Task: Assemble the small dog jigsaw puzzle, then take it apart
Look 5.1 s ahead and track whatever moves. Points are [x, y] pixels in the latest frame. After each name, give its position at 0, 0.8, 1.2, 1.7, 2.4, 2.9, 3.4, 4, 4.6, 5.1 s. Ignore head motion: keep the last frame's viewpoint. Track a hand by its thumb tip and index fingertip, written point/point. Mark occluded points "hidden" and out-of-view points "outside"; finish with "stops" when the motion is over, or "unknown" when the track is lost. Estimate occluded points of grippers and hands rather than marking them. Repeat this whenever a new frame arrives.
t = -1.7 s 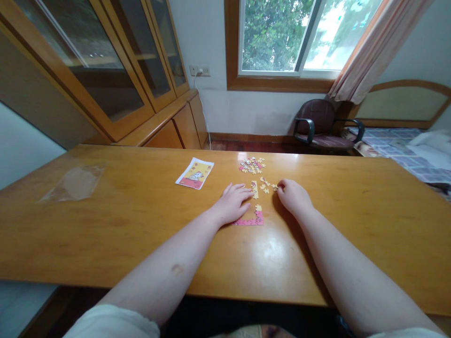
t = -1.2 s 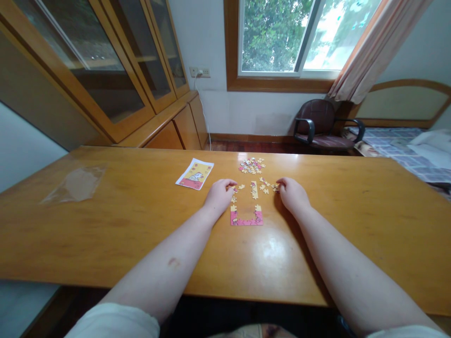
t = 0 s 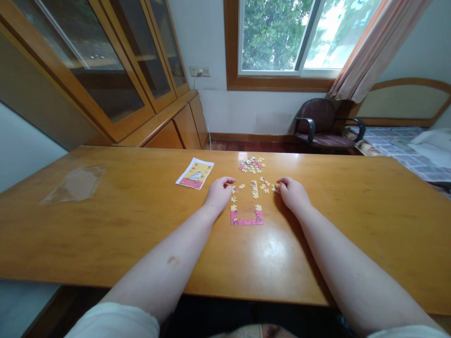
pink puzzle border section: [247, 222] [247, 222] [247, 222] [247, 222] [254, 216] stops
yellow puzzle piece: [266, 191] [266, 191] [266, 191] [267, 191] [269, 194] [258, 196] [255, 199] stops
left hand: [228, 188]/[235, 182] [228, 187]/[235, 182] [230, 187]/[235, 183] [245, 198]/[251, 198] [254, 219]/[257, 210] [252, 218]/[257, 208] [252, 218]/[256, 209] [253, 218]/[256, 209] [253, 217]/[256, 208] [252, 215]/[256, 205]
right hand: [282, 184]/[276, 183] [278, 185]/[274, 186] [273, 192]/[273, 193] [272, 194]/[270, 192] [270, 196]/[273, 196] [262, 195]/[258, 194] [258, 199]/[253, 200] [259, 200]/[254, 200] [261, 198]/[258, 200] [261, 200]/[258, 202]

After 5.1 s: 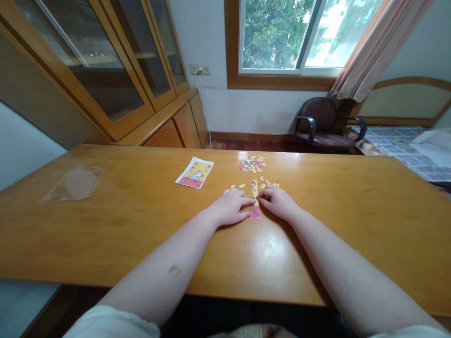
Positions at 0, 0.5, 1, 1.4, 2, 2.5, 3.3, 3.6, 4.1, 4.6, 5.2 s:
pink puzzle border section: [254, 215] [254, 215] [255, 215] [254, 216] [245, 217] stops
left hand: [252, 215]/[256, 204] [251, 213]/[253, 201] [251, 214]/[254, 201] [252, 213]/[255, 203] [232, 189]/[233, 188] [230, 182]/[232, 178] [233, 185]/[235, 180] stops
right hand: [261, 200]/[258, 202] [262, 198]/[259, 200] [261, 198]/[257, 197] [259, 199]/[256, 196] [252, 213]/[251, 189] [261, 190]/[262, 181] [254, 183]/[252, 181] [242, 183]/[241, 182] stops

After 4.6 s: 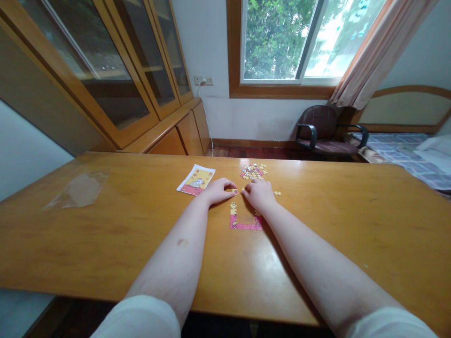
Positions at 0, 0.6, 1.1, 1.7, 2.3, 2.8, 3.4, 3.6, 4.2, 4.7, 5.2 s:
yellow puzzle piece: hidden hidden hidden [264, 186] [264, 186] [264, 186] [264, 186] [264, 187] [254, 182] [244, 189] [236, 195]
right hand: [243, 190]/[246, 192] [242, 192]/[244, 191] [241, 191]/[242, 192] [274, 176]/[272, 178] [268, 184]/[269, 184] [266, 187]/[263, 186] [264, 187]/[264, 186] [264, 188]/[265, 187] [255, 186]/[252, 183] [248, 192]/[246, 190] [257, 186]/[254, 186]

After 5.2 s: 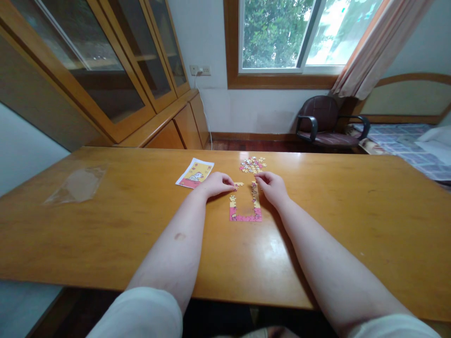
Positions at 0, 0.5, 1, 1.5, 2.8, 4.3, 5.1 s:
right hand: [256, 179]/[254, 179] [255, 180]/[253, 180] [242, 198]/[240, 192] [239, 202]/[237, 189] [236, 209]/[234, 193] [246, 186]/[246, 186] [275, 177]/[272, 178]

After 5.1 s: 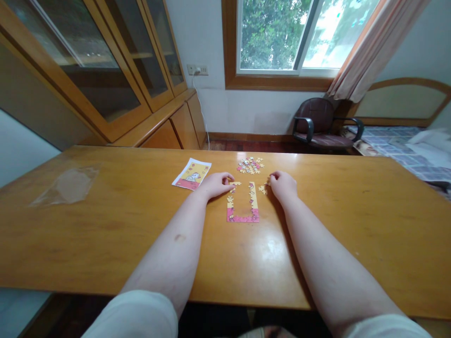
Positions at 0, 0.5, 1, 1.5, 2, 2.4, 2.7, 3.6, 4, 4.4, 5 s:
yellow puzzle piece: hidden [266, 183] [263, 181] [255, 175] [244, 184] [240, 188] [239, 189] [236, 194] stops
right hand: [272, 177]/[269, 178] [266, 183]/[267, 183] [264, 182]/[266, 183] [259, 179]/[255, 177] [246, 185]/[243, 183] [244, 189]/[239, 186] [244, 189]/[240, 187] [241, 193]/[239, 194] [236, 196]/[237, 195] [237, 194]/[238, 195] [239, 193]/[239, 194]

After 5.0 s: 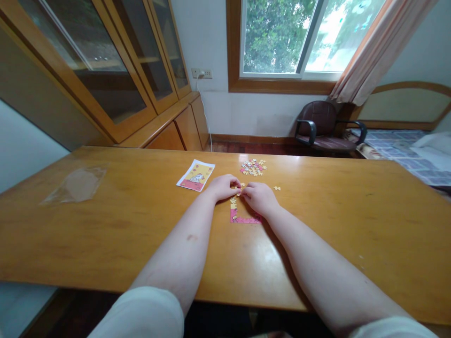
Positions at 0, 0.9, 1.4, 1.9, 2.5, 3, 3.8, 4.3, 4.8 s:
right hand: [243, 194]/[242, 196] [238, 200]/[232, 197] [239, 200]/[237, 200] [240, 202]/[239, 201] [239, 198]/[237, 198] [270, 176]/[267, 178] [263, 190]/[264, 189] stops

